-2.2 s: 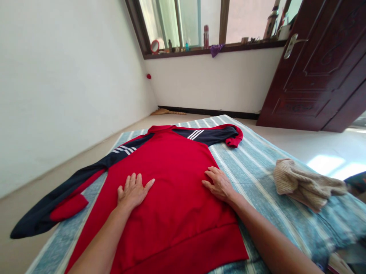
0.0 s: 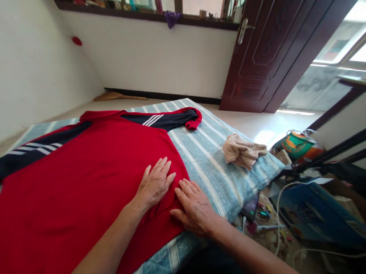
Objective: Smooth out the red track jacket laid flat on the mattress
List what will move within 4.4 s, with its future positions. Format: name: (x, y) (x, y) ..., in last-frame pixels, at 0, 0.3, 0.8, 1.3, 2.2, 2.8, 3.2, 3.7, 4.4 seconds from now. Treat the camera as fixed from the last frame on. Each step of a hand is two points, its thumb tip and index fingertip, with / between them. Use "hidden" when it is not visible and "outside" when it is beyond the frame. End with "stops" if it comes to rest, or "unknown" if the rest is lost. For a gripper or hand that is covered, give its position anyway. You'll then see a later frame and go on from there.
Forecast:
red track jacket with navy sleeves: (97, 180) (101, 177) (103, 180) (103, 180) (103, 180) (103, 180) (103, 180) (103, 180) (106, 176)
left hand: (172, 174)/(171, 163) (177, 175)/(173, 164) (188, 174)/(180, 161) unknown
right hand: (169, 214)/(173, 190) (180, 223)/(179, 204) (204, 247)/(194, 233) (260, 232)/(255, 218) (257, 227)/(253, 214) (248, 236)/(242, 229) (216, 259)/(212, 259) (159, 144)/(158, 146) (162, 146)/(160, 146)

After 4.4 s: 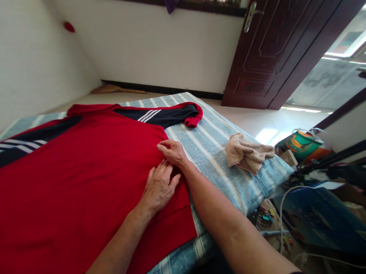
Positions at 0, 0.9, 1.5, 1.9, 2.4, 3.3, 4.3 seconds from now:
red track jacket with navy sleeves: (90, 181) (93, 177) (100, 170) (101, 168) (100, 171) (103, 167) (100, 169)
right hand: (157, 146)/(156, 146) (158, 148)/(157, 152) (161, 146)/(160, 152) (161, 146)/(160, 150) (162, 146)/(160, 150) (163, 143)/(161, 148) (166, 143)/(164, 143)

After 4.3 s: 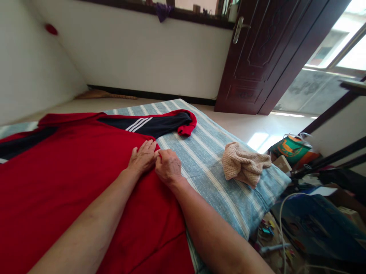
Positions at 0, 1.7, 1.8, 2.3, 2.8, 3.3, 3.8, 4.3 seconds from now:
red track jacket with navy sleeves: (77, 194) (65, 188) (66, 187) (66, 188) (66, 188) (63, 188) (62, 192) (64, 191)
left hand: (158, 151)/(155, 143) (149, 153)/(147, 145) (151, 153)/(147, 144) (156, 152)/(150, 145) (154, 155)/(153, 145) (153, 154)/(152, 146) (153, 149)/(152, 141) (153, 151)/(151, 143)

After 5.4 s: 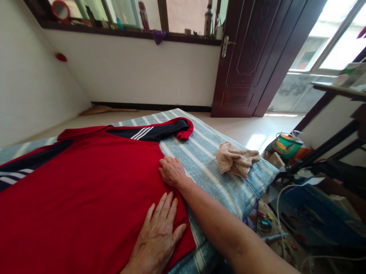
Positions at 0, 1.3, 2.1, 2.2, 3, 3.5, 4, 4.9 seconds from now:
red track jacket with navy sleeves: (83, 199) (78, 207) (76, 211) (75, 211) (78, 209) (79, 207) (78, 208) (78, 211)
left hand: (183, 224)/(178, 200) (183, 224)/(178, 200) (182, 226)/(180, 200) (182, 225)/(179, 200) (183, 225)/(179, 199) (182, 232)/(177, 206) (183, 236)/(178, 208) (183, 235)/(178, 209)
right hand: (159, 169)/(160, 167) (160, 169)/(161, 169) (145, 185)/(151, 177) (146, 182)/(151, 178) (148, 179)/(153, 179) stops

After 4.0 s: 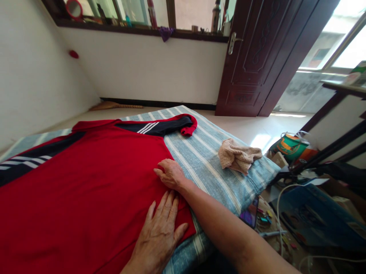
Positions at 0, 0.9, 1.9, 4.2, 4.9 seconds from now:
red track jacket with navy sleeves: (91, 190) (91, 192) (84, 198) (83, 207) (81, 209)
left hand: (183, 222)/(180, 197) (184, 222)/(179, 198) (177, 232)/(177, 206) outside/(150, 260) outside/(150, 261)
right hand: (153, 170)/(157, 172) (154, 171)/(158, 173) (149, 184)/(149, 180) (157, 211)/(156, 207) (158, 273)/(151, 273)

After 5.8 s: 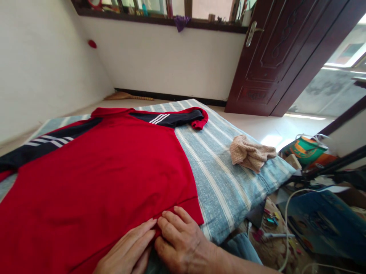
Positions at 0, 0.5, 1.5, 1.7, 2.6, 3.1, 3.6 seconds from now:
red track jacket with navy sleeves: (103, 180) (102, 182) (102, 187) (102, 184) (103, 182) stops
right hand: (157, 253)/(156, 241) (160, 253)/(158, 241) (164, 250)/(159, 246) (167, 247)/(163, 246) (167, 245)/(165, 246) (166, 246)/(167, 250) (166, 247)/(167, 249)

